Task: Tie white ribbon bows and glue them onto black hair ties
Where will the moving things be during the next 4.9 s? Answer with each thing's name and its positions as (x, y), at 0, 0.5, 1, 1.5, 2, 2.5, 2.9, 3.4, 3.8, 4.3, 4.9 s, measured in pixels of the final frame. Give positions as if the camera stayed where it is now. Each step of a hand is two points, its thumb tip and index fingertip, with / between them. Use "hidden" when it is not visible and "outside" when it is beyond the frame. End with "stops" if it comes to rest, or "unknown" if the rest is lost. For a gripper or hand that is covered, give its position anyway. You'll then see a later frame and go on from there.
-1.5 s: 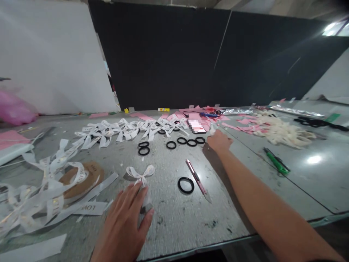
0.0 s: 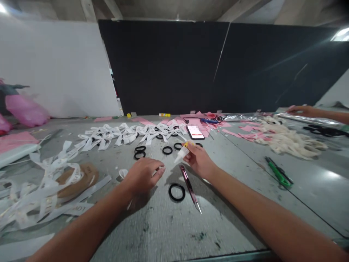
black hair tie: (177, 192) (177, 192) (177, 192) (177, 192) (175, 191) (171, 188) (172, 184) stops
small glue bottle with yellow label: (183, 152) (174, 158) (173, 159) (174, 158) (178, 158) (176, 162) (175, 165) (175, 164) (180, 165) (180, 164) (173, 164)
left hand: (165, 171)/(165, 169) (171, 176)/(169, 165) (166, 167)/(166, 165) (166, 169)/(166, 170) (172, 190)/(167, 186) (168, 182)/(166, 183) (167, 177)/(162, 184) stops
right hand: (186, 144)/(183, 147) (180, 153)/(177, 152) (180, 156)/(178, 150) (179, 155)/(177, 148) (181, 151)/(178, 150) (178, 156)/(180, 155) (176, 154)/(180, 156) (176, 154)/(181, 156) (178, 153)/(184, 158) (179, 151)/(181, 152) (178, 155)/(176, 154)

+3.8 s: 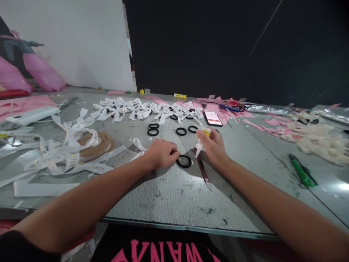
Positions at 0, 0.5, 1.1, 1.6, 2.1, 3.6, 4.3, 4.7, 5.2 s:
small glue bottle with yellow label: (202, 141) (201, 140) (196, 138) (195, 139) (195, 139) (196, 138) (196, 141) stops
right hand: (196, 130)/(202, 137) (199, 129)/(198, 131) (197, 132)/(193, 132) (194, 133)/(193, 134) (192, 133)/(195, 138) (196, 131)/(195, 132) (191, 133)/(199, 139) stops

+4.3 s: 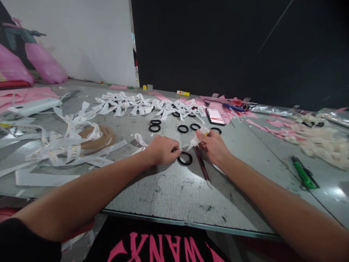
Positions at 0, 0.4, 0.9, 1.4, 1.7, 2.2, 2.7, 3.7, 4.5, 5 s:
white ribbon bow: (141, 143) (141, 143) (141, 143) (141, 143) (141, 143) (141, 143) (141, 143) (141, 143) (170, 147) (194, 151)
small glue bottle with yellow label: (198, 138) (197, 138) (197, 139) (198, 139) (198, 139) (198, 138) (201, 138) (228, 128) (225, 131) (222, 131)
left hand: (180, 152)/(174, 156) (180, 152)/(175, 156) (180, 152)/(176, 156) (181, 153)/(176, 155) (181, 154)/(176, 156) (181, 153)/(176, 155) (180, 154)/(176, 156) (155, 127)/(159, 128) (163, 151)/(162, 151) (187, 149)/(186, 152)
right hand: (194, 130)/(201, 136) (193, 131)/(201, 137) (192, 131)/(200, 137) (193, 131)/(200, 136) (193, 131)/(201, 137) (193, 132)/(199, 137) (194, 132)/(203, 137) (223, 120)/(233, 122) (219, 125)/(221, 119) (218, 125)/(220, 121)

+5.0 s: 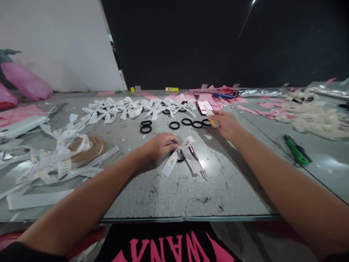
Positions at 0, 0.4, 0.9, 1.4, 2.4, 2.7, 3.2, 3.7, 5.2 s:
white ribbon bow: (181, 148) (180, 150) (180, 150) (180, 150) (176, 151) (177, 152) (176, 152) (168, 145) (90, 105)
black hair tie: (179, 156) (179, 156) (179, 156) (179, 156) (177, 157) (176, 157) (175, 159) (166, 151) hidden
left hand: (178, 146)/(178, 149) (178, 144)/(178, 149) (179, 146)/(179, 148) (176, 141)/(177, 138) (173, 154)/(169, 155) (172, 154)/(168, 156) (170, 153)/(166, 159) (162, 146)/(156, 153) (94, 107)/(92, 101)
right hand: (207, 117)/(209, 113) (206, 117)/(209, 113) (205, 117)/(208, 113) (206, 123)/(215, 114) (180, 150)/(179, 150) (180, 150)/(181, 152) (178, 150)/(179, 150) (188, 128)/(186, 129) (181, 140)/(180, 137)

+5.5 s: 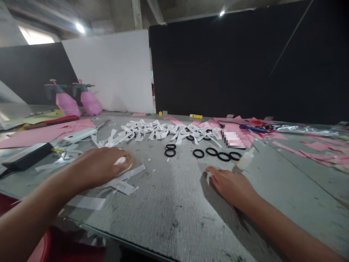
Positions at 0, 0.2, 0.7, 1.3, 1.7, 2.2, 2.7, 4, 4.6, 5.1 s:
white printed ribbon strip: hidden hidden (87, 107) (73, 127) (231, 167) (207, 134) (197, 128) (193, 164) (209, 181) (207, 176)
left hand: (117, 165)/(120, 158) (105, 169)/(108, 161) (80, 87)/(85, 91) (194, 173)/(210, 177) (217, 165)/(217, 165) (163, 123)/(158, 121) (124, 119)/(121, 116) (185, 158)/(187, 133) (210, 169)/(211, 151) (211, 162)/(196, 167)
right hand: (216, 176)/(210, 173) (215, 175)/(211, 174) (211, 176)/(209, 175) (207, 174)/(223, 149) (248, 159)/(234, 152) (258, 145)/(258, 144) (283, 135)/(288, 137) (201, 168)/(198, 161) (210, 161)/(212, 175) (212, 162)/(214, 173)

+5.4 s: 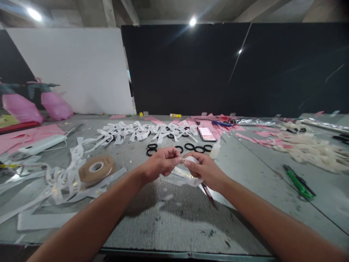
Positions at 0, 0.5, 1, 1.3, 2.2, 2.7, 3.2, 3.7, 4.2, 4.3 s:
white printed ribbon strip: (184, 167) (183, 166) (180, 149) (181, 152) (185, 156) (184, 156) (183, 159) (184, 158) (184, 157) (180, 158)
left hand: (184, 158)/(178, 159) (181, 155)/(177, 152) (156, 140)/(158, 140) (158, 143)/(159, 140) (184, 154)/(180, 158) (184, 157)/(181, 160) (186, 156)/(180, 161) (187, 158)/(185, 161) (185, 155)/(180, 162) (180, 150)/(174, 158)
right hand: (183, 159)/(185, 164) (182, 159)/(184, 164) (191, 148)/(193, 154) (191, 153)/(190, 155) (183, 161)/(186, 167) (185, 156)/(186, 165) (188, 157)/(188, 164) (187, 160)/(188, 165) (188, 159)/(188, 165) (191, 157)/(190, 162)

